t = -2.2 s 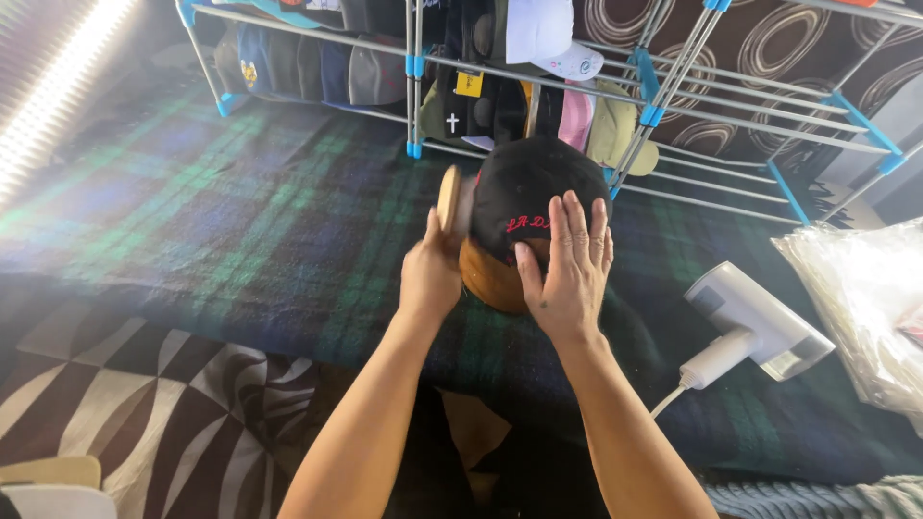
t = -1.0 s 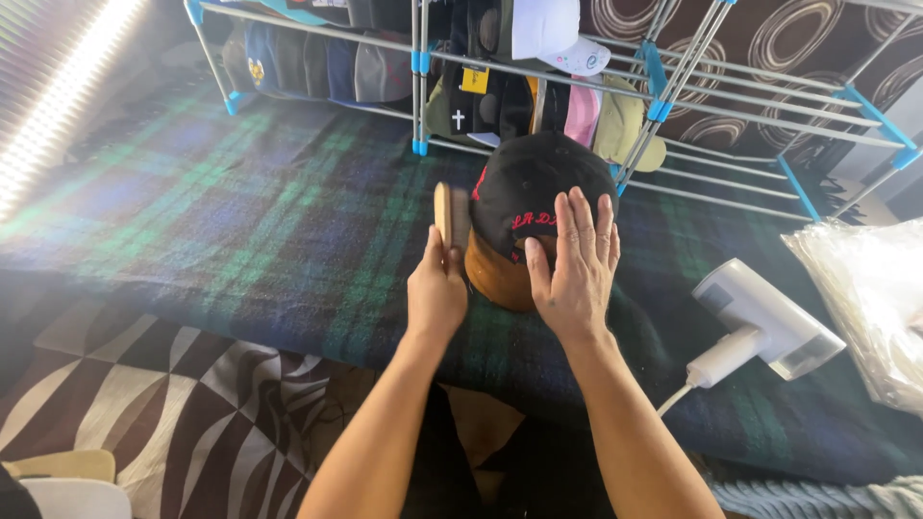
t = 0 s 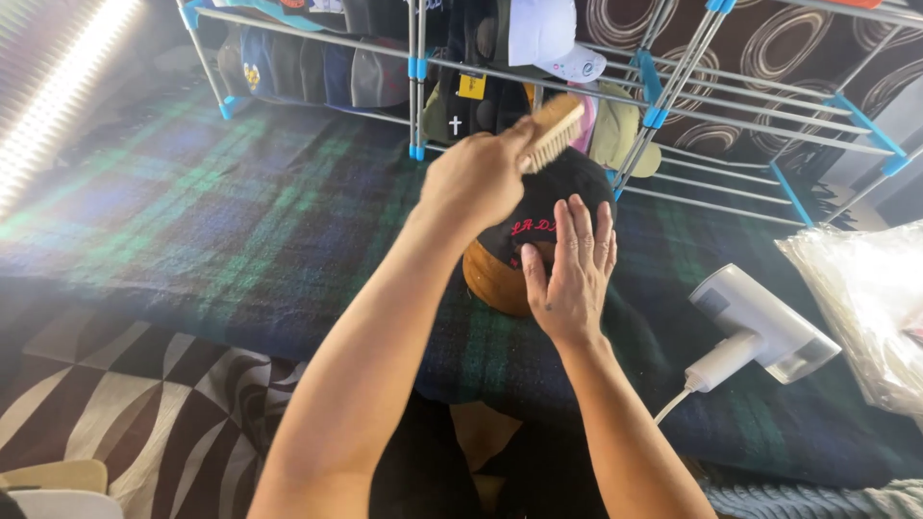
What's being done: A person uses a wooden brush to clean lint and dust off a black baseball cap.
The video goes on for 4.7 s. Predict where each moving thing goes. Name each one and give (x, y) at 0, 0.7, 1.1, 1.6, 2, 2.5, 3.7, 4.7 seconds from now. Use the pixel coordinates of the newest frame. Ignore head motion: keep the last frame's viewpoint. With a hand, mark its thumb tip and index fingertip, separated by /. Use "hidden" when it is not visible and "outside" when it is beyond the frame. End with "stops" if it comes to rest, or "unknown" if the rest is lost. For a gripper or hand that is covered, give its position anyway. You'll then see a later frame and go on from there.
wooden brush: (549, 134) (449, 221) (455, 199) (491, 221) (474, 239) (444, 251) (505, 195) (609, 158)
left hand: (518, 165)/(529, 127) (451, 255)/(433, 229) (457, 242)/(435, 206) (491, 271)/(471, 227) (476, 294)/(460, 253) (446, 293)/(430, 258) (499, 253)/(482, 210) (497, 276)/(480, 257)
right hand: (526, 247)/(562, 204) (525, 247)/(562, 204) (522, 248)/(563, 203) (523, 250)/(566, 206) (557, 281)/(581, 249) (550, 285)/(577, 253) (543, 289)/(576, 256) (655, 191)/(654, 165)

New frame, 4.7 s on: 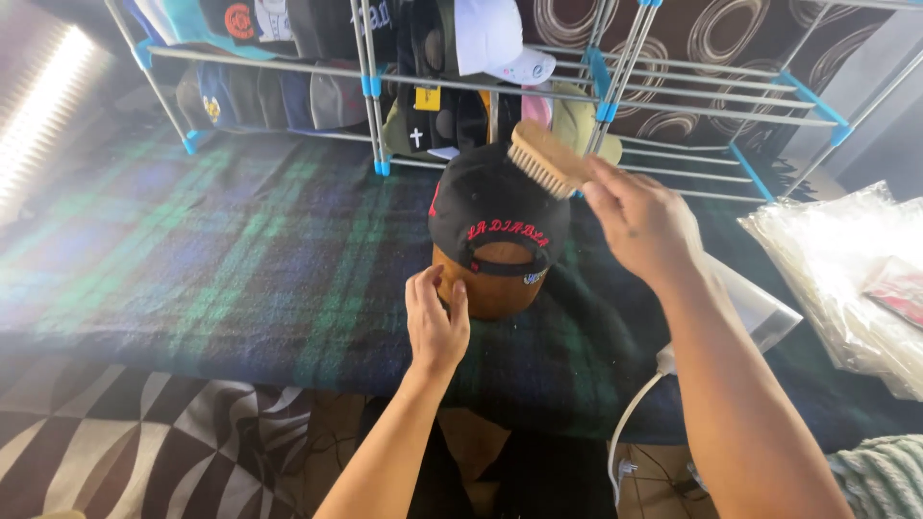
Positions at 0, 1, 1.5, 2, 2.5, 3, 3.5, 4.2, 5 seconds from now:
wooden brush: (548, 160) (577, 196) (577, 274) (559, 193) (593, 206) (584, 222) (563, 163) (589, 184) (523, 130)
left hand: (459, 284)/(441, 267) (476, 290)/(467, 254) (469, 292)/(471, 256) (473, 295)/(483, 262) stops
right hand: (594, 187)/(592, 162) (609, 243)/(603, 221) (572, 314)/(584, 296) (579, 254)/(584, 222) (606, 224)/(609, 217) (579, 285)/(593, 256) (588, 205)/(590, 187) (614, 231)/(604, 208) (570, 156)/(547, 130)

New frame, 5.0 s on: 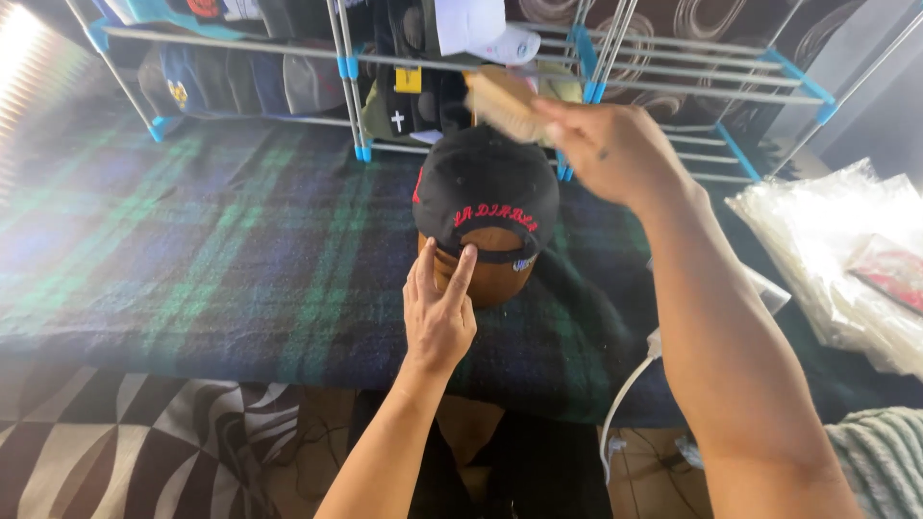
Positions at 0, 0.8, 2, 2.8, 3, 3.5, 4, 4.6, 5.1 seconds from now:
wooden brush: (508, 107) (495, 132) (570, 258) (509, 130) (381, 176) (397, 158) (386, 181) (399, 231) (408, 184)
left hand: (454, 284)/(472, 248) (449, 285)/(470, 248) (455, 282)/(472, 249) (481, 149)/(478, 146) (372, 159)/(366, 157) (397, 141)/(376, 155) (377, 203)/(369, 190) (406, 261)/(383, 238) (409, 241)/(380, 207)
right hand: (558, 134)/(534, 106) (544, 154)/(524, 131) (585, 296)/(575, 287) (514, 256)/(526, 231) (510, 263)/(525, 230) (507, 270)/(529, 235) (505, 275)/(532, 239) stops

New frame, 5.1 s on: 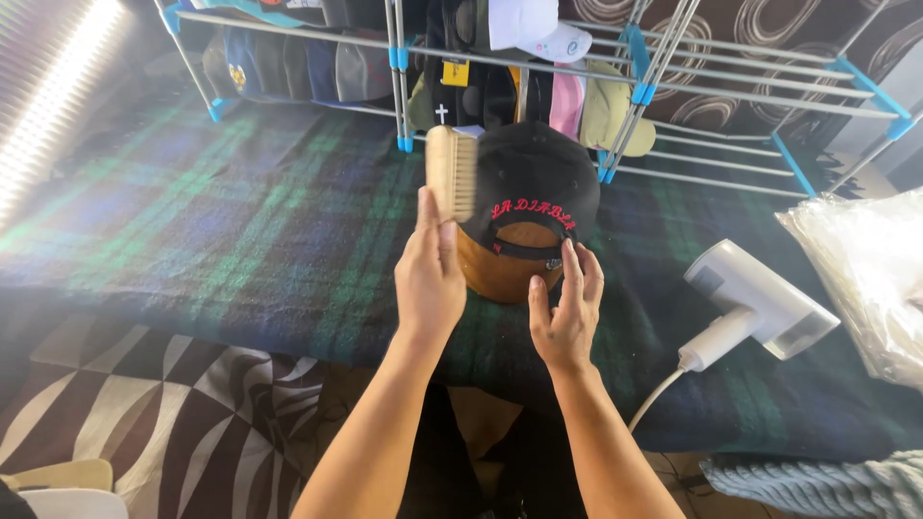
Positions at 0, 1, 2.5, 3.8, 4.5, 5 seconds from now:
wooden brush: (450, 176) (467, 118) (431, 252) (522, 278) (599, 286) (606, 278)
left hand: (446, 231)/(421, 196) (464, 172)/(466, 150) (405, 274)/(409, 257) (446, 288)/(428, 272) (454, 296)/(447, 283) (473, 300)/(459, 280)
right hand: (538, 276)/(569, 242) (538, 279)/(567, 244) (586, 274)/(582, 269) (545, 322)/(560, 302) (617, 328)/(628, 310) (617, 325)/(632, 307)

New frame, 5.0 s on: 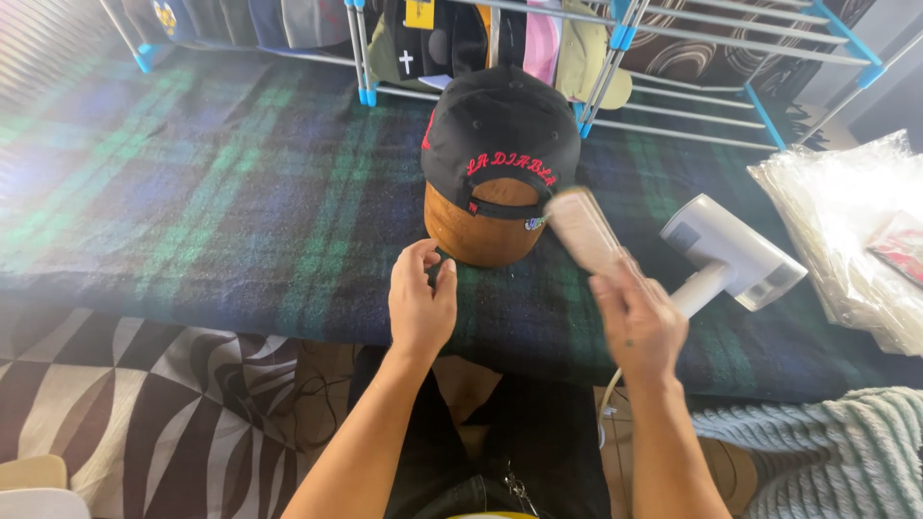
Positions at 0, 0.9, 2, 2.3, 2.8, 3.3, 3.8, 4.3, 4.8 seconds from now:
wooden brush: (586, 234) (504, 155) (453, 179) (483, 133) (438, 217) (442, 199) (420, 239) (427, 74) (495, 103)
left hand: (448, 263)/(432, 242) (423, 236)/(416, 208) (348, 225)/(372, 210) (349, 224)/(373, 209) (347, 227)/(371, 211) (345, 228)/(370, 212) (342, 231)/(365, 213) (341, 230)/(362, 215) (403, 221)/(383, 190)
right hand: (597, 282)/(612, 263) (543, 225)/(551, 196) (501, 218)/(508, 204) (528, 176)/(538, 161) (497, 225)/(493, 196) (495, 241)/(491, 208) (465, 259)/(466, 229) (455, 99)/(450, 104) (532, 165)/(529, 128)

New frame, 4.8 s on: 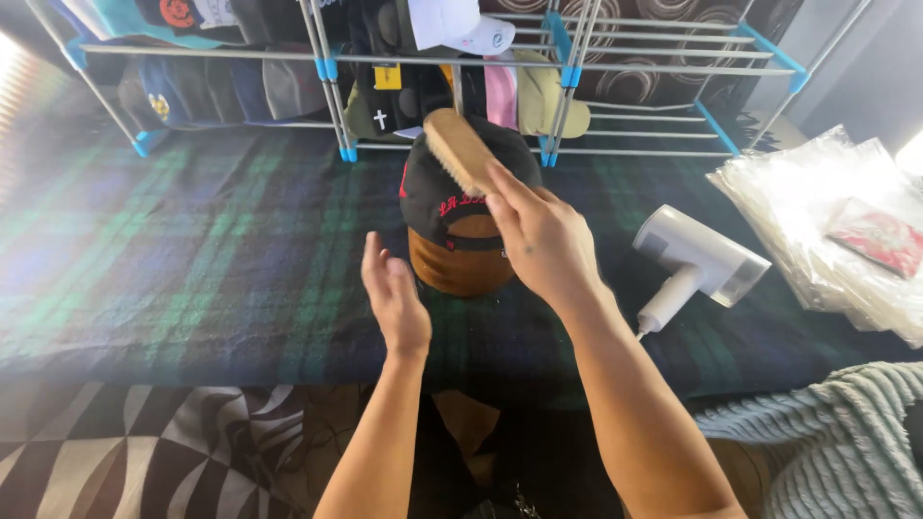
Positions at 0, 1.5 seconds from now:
wooden brush: (461, 153) (553, 221)
left hand: (394, 262)/(374, 237) (458, 265)/(437, 229)
right hand: (500, 201)/(494, 170) (564, 230)/(563, 228)

